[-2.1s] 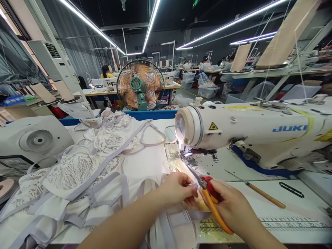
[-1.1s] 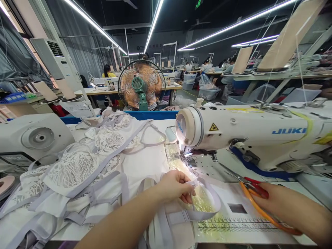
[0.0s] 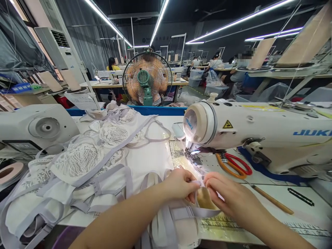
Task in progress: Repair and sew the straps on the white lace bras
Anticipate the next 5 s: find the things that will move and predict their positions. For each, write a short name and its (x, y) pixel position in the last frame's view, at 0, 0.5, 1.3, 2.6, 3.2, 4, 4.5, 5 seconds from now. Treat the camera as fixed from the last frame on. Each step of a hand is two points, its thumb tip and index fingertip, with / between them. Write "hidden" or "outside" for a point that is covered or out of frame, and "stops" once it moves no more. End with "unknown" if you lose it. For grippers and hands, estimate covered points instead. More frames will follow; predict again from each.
left hand: (199, 187)/(196, 191) (200, 186)/(195, 187) (196, 185)/(196, 185) (195, 189)/(196, 189) (198, 190)/(196, 193) (198, 190)/(198, 193) (198, 188)/(198, 191) (197, 182)/(195, 183)
right hand: (211, 187)/(211, 194) (218, 190)/(223, 197) (201, 183)/(202, 192) (202, 186)/(202, 193) (203, 187)/(207, 192) (209, 190)/(214, 200) (205, 181)/(202, 179) (206, 183)/(203, 184)

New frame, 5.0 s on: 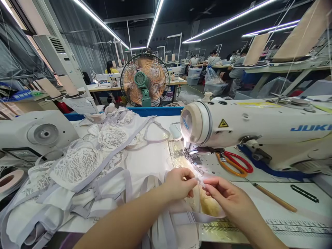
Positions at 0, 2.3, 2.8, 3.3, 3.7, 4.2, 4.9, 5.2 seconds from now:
white lace bra with lavender straps: (176, 220) hidden (177, 216) (178, 215) (178, 215) (179, 218) (177, 220) (183, 223)
right hand: (205, 184)/(202, 184) (290, 219)/(286, 214) (219, 194)/(211, 183) (197, 180)/(198, 188) (198, 180)/(197, 183) (200, 182)/(199, 189) (215, 218)/(212, 199) (211, 229)/(205, 216)

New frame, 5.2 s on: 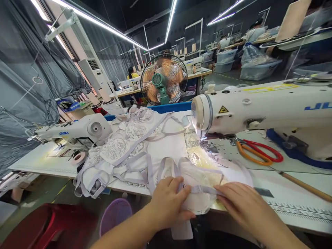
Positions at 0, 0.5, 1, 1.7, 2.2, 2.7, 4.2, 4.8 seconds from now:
white lace bra with lavender straps: (192, 190) (184, 192) (185, 196) (181, 187) (180, 184) (180, 184) (181, 179) (181, 178)
left hand: (191, 212)/(190, 188) (158, 174)/(164, 171) (172, 163)/(169, 164) (173, 153)/(169, 155) (174, 154)/(168, 156) (174, 154)/(168, 156) (248, 201)/(249, 205) (244, 198)/(246, 202)

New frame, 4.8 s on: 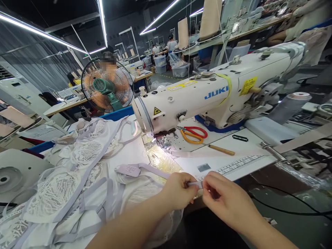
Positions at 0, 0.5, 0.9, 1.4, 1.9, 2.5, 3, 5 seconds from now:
white lace bra with lavender straps: (145, 197) (146, 196) (146, 197) (146, 195) (146, 196) (146, 196) (146, 195) (147, 218)
right hand: (208, 190)/(212, 196) (203, 186)/(202, 193) (208, 187)/(213, 195) (203, 184)/(202, 189) (207, 186)/(209, 193) (212, 185)/(214, 192) (211, 196)/(215, 206) (208, 169)/(203, 169)

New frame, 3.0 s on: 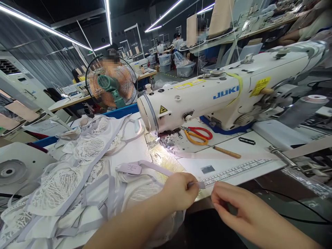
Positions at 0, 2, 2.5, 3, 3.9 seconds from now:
white lace bra with lavender straps: (147, 194) (147, 217) (147, 217) (149, 205) (139, 206)
small gray metal blade: (208, 169) (208, 169) (174, 163) (143, 159) (142, 164)
right hand: (214, 198)/(218, 208) (211, 170)/(205, 171) unknown

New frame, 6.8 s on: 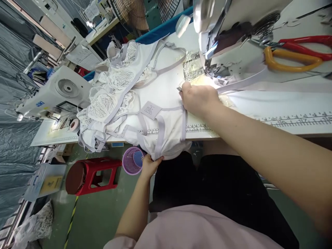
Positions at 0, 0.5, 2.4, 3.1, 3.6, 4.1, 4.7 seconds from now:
white lace bra with lavender straps: (165, 133) (180, 168) (176, 140) (180, 135) (178, 130) (175, 127) (172, 125)
small gray metal blade: (179, 89) (179, 89) (190, 101) (180, 98) (176, 96) (173, 104) (170, 103)
left hand: (163, 157)/(158, 151) (160, 171)/(165, 166) (159, 147)/(166, 140) (178, 114)/(185, 105) (178, 126)/(176, 110) (175, 125)/(174, 110) (175, 125)/(174, 110)
right hand: (182, 93)/(186, 92) (182, 93)/(185, 92) (183, 102)/(181, 112) unknown

